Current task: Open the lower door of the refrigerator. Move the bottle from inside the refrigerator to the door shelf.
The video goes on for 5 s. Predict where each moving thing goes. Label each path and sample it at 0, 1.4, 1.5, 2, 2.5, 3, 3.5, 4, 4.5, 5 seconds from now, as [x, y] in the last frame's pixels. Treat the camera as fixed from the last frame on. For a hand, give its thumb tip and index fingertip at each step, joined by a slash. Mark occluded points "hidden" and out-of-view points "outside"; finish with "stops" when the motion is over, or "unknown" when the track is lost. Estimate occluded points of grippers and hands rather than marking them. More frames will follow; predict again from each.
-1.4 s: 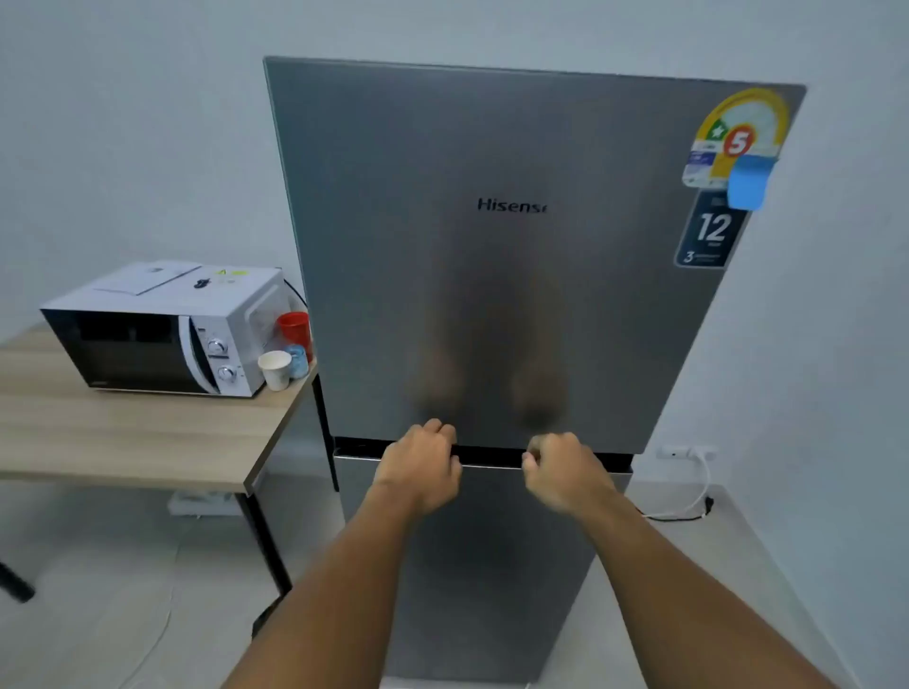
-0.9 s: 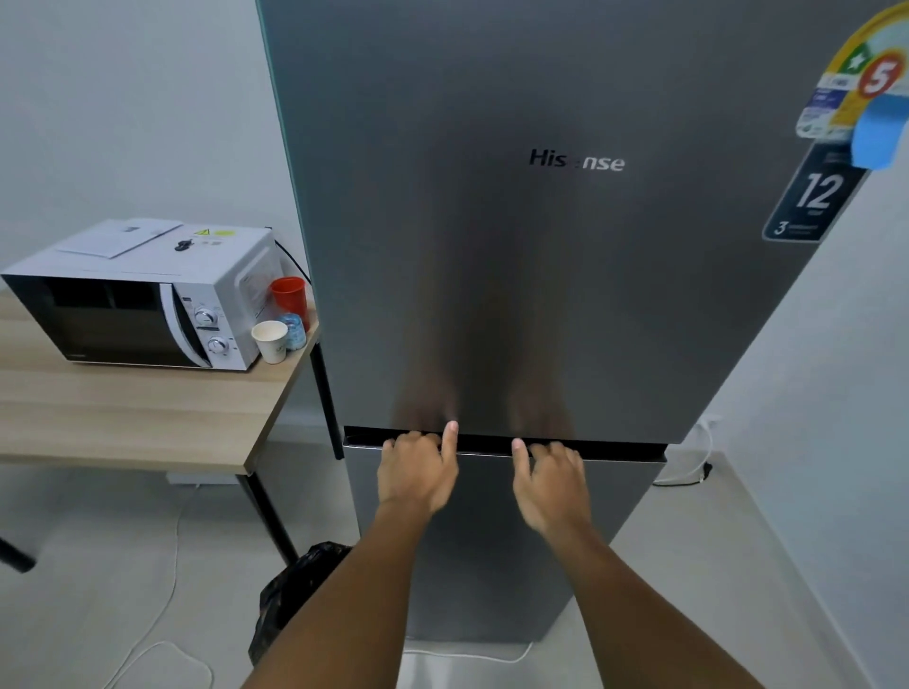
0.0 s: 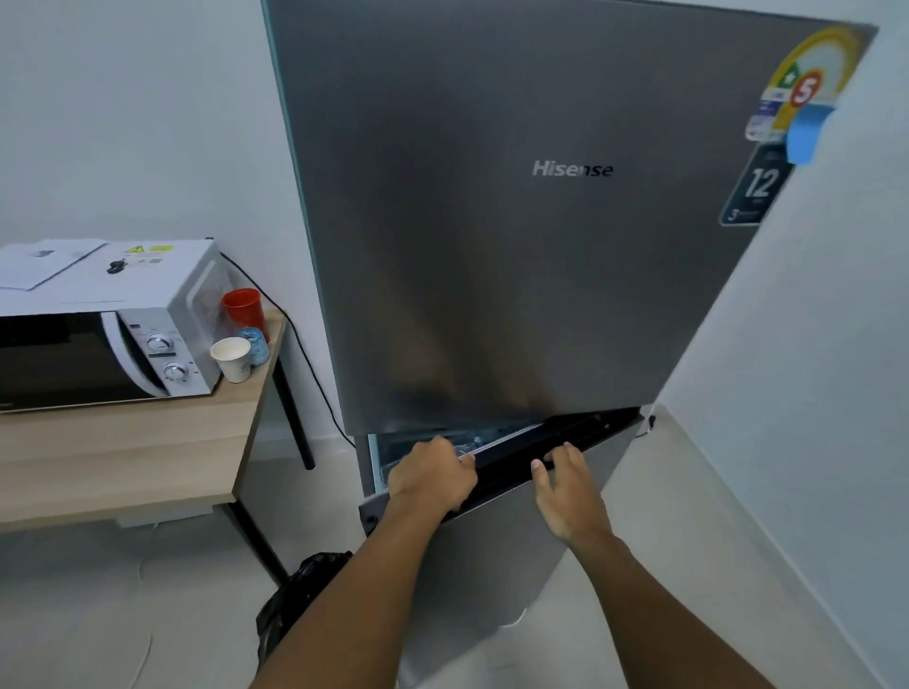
lower refrigerator door: [490, 547] [659, 629] [661, 624] [658, 590] [680, 583] [546, 577] stops
left hand: [466, 452]/[449, 479] [731, 535]/[733, 490] [750, 536]/[738, 490] [773, 525]/[750, 482] [767, 536]/[753, 489] [648, 607]/[637, 568] [508, 579]/[496, 554] [446, 575]/[436, 554] [434, 540]/[422, 519] [422, 526]/[417, 503]
right hand: [537, 461]/[542, 470] [781, 590]/[835, 613] [799, 585]/[856, 611] [840, 556]/[862, 562] [836, 576]/[880, 595] [700, 655]/[702, 631] [563, 609]/[561, 590] [496, 572]/[497, 561] [453, 544]/[454, 536] [441, 545]/[449, 523]

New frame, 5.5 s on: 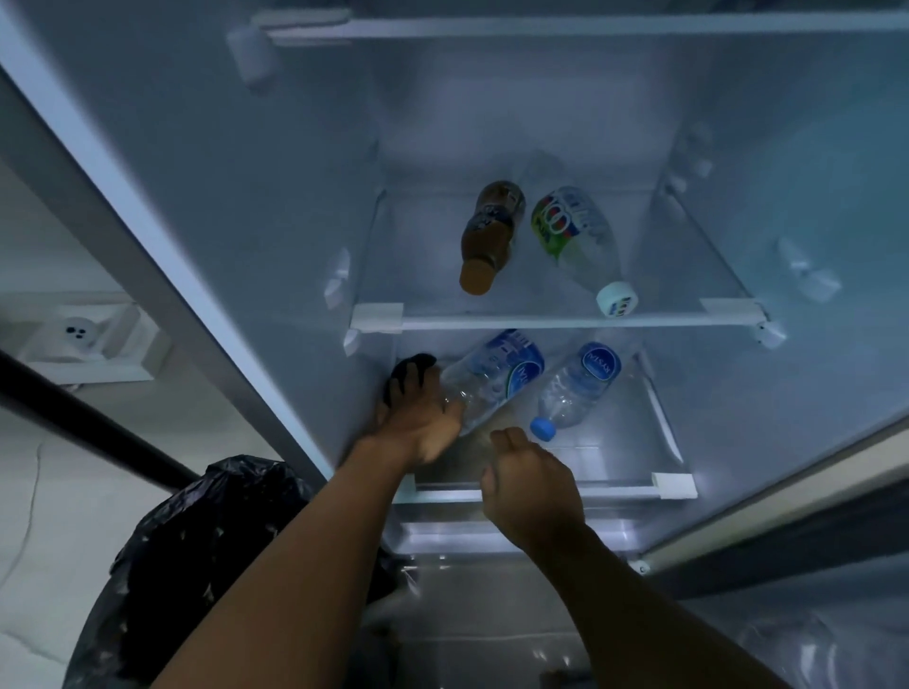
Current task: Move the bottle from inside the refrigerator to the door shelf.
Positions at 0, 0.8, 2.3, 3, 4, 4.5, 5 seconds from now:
small black object: [409, 374] [417, 394] [351, 523] hidden hidden hidden hidden
Crystal water bottle with light blue cap: [490, 376] [490, 376] [490, 376] [490, 376] [490, 418] [480, 415] [485, 465]
left hand: [460, 393]/[437, 360] [427, 461]/[424, 404] [300, 542]/[320, 519] [242, 558]/[238, 556] [451, 486]/[424, 448] [441, 456]/[422, 429] [478, 424]/[453, 377]
right hand: [488, 468]/[493, 444] [468, 487]/[490, 435] [465, 521]/[483, 461] [457, 524]/[483, 465] [470, 514]/[485, 462] [496, 475]/[510, 458] [472, 498]/[546, 434]

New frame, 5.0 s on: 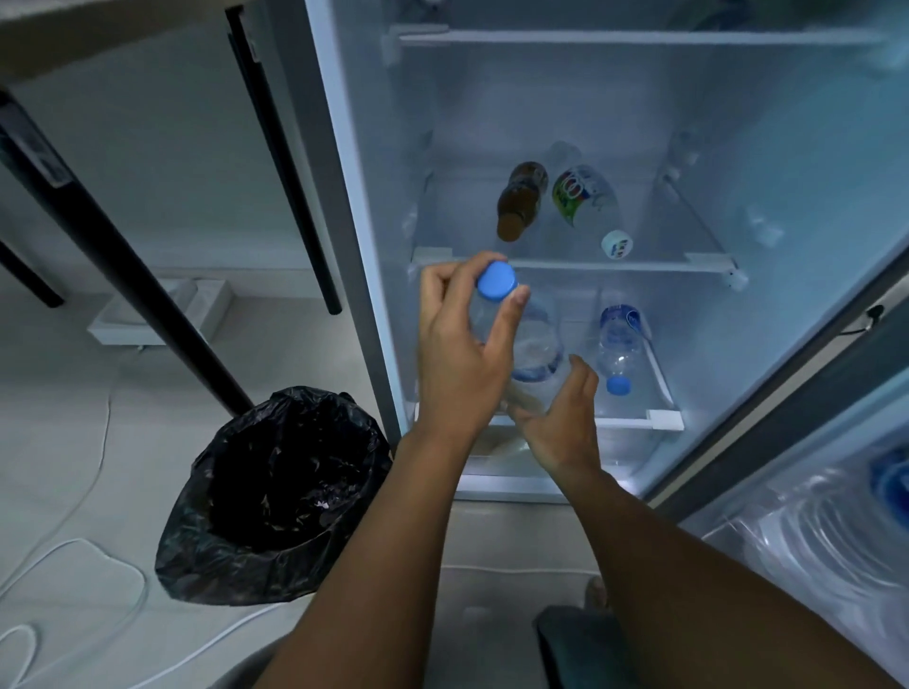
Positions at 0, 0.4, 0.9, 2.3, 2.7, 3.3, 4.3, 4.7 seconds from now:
Crystal water bottle with light blue cap: [518, 334] [542, 316] [739, 306] outside outside outside stops
left hand: [519, 284]/[502, 259] [577, 271]/[537, 228] outside/[854, 106] outside outside outside outside outside
right hand: [499, 404]/[559, 359] [511, 387]/[547, 352] [619, 419]/[700, 366] outside outside outside outside outside

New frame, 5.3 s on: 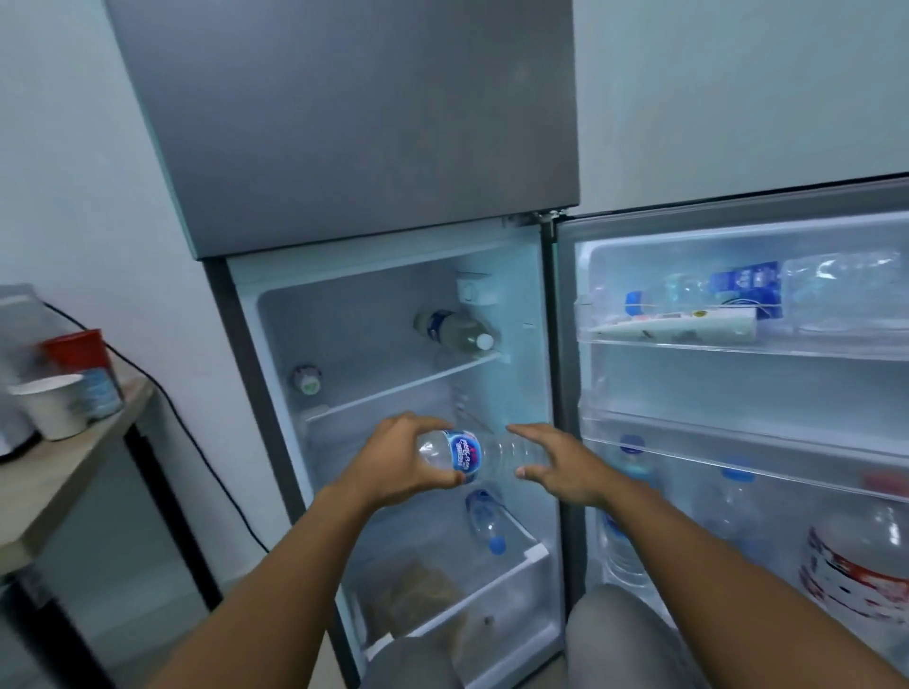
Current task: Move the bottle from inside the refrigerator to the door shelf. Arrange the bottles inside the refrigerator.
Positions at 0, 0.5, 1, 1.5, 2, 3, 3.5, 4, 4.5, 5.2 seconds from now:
small Nestle water bottle with dark blue cap: [476, 453] [389, 385] [360, 357] [345, 362] [342, 358] [341, 370] stops
slim water bottle with blue cap and label: [486, 520] [486, 520] [486, 520] [486, 520] [486, 520] [486, 520] [486, 520] [486, 516] [487, 521] [470, 505]
left hand: [471, 482]/[455, 428] [389, 395]/[371, 381] [368, 369]/[341, 353] [358, 366]/[327, 368] [357, 364]/[320, 367] [375, 410]/[373, 398] [407, 481]/[368, 481] [407, 492]/[368, 473] stops
right hand: [515, 474]/[509, 427] [424, 380]/[425, 350] [410, 366]/[419, 361] [410, 378]/[421, 358] [409, 377]/[420, 358] [450, 412]/[449, 395] [477, 492]/[475, 490] [475, 537]/[492, 511] [482, 548]/[497, 510] [454, 488]/[467, 474]

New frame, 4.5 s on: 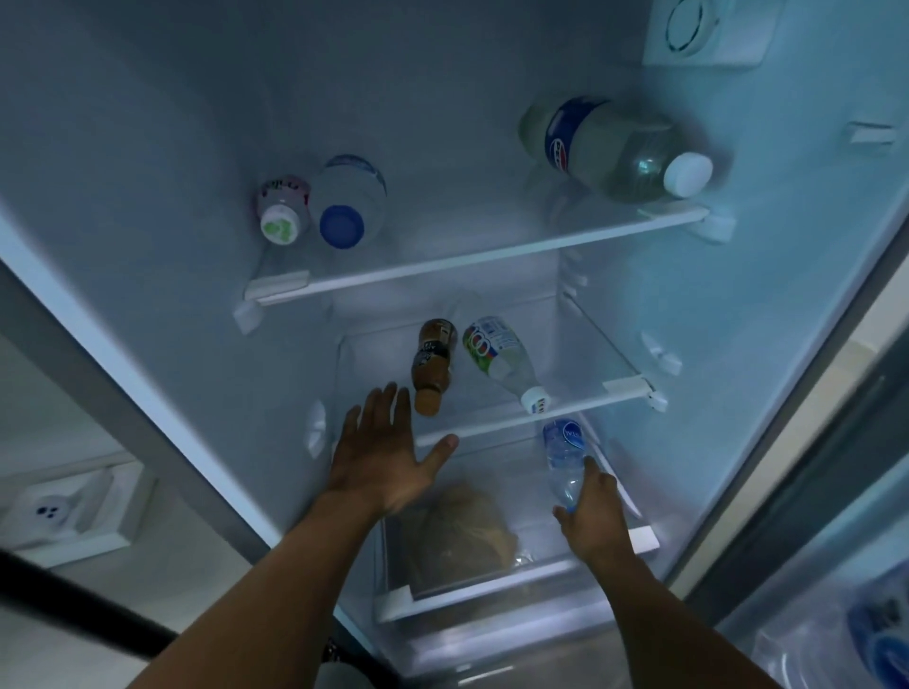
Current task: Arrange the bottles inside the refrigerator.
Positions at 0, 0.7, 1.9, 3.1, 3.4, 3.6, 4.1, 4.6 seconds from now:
small Nestle water bottle with dark blue cap: [347, 200] [347, 200] [347, 200] [347, 200] [347, 200] [347, 200] [333, 193] [359, 183]
slim water bottle with blue cap and label: [567, 459] [549, 457] [582, 174] [410, 183] [415, 182] [415, 182] [450, 177] [453, 180]
left hand: [450, 433]/[400, 381] [451, 432]/[400, 382] [453, 429]/[397, 382] [450, 429]/[397, 381] [452, 428]/[402, 382] [426, 389]/[407, 359] [379, 261]/[337, 255] [390, 249]/[327, 244]
right hand: [553, 510]/[588, 461] [530, 447]/[556, 423] outside [381, 218]/[406, 153] [389, 222]/[416, 140] [384, 227]/[412, 148] [440, 220]/[476, 182] [449, 226]/[490, 144]

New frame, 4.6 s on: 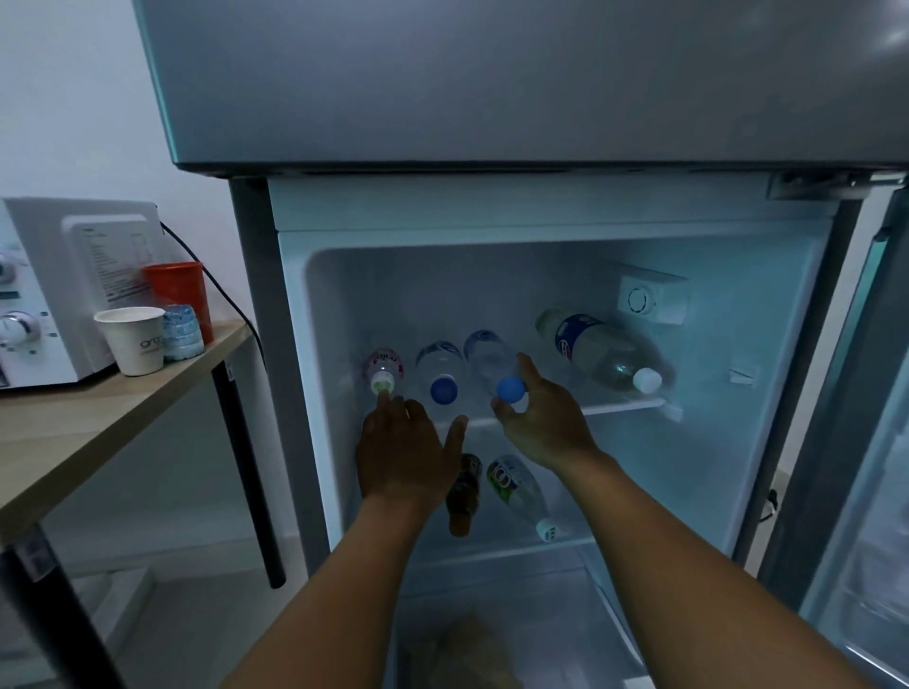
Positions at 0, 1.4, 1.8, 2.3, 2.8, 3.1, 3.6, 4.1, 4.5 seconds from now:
clear bottle with green label and white cap: [520, 494] [528, 477] [587, 466] [626, 351] [565, 377] [543, 365] [531, 351] stops
small brown drink bottle: [464, 494] [464, 494] [464, 494] [464, 494] [464, 494] [464, 494] [464, 494] [536, 489] [544, 497]
left hand: [459, 411]/[409, 399] [453, 440]/[417, 409] [457, 438]/[418, 395] [456, 444]/[418, 395] [458, 444]/[418, 394] [457, 443]/[419, 393] [459, 442]/[419, 397] [456, 451]/[416, 405] [460, 449]/[419, 405]
right hand: [494, 396]/[521, 347] [537, 473]/[542, 470] [599, 390]/[605, 405] [682, 263]/[688, 293] [565, 405]/[587, 409] [547, 388]/[560, 390] [539, 368]/[550, 359] [515, 535]/[537, 498] [548, 479]/[548, 478]

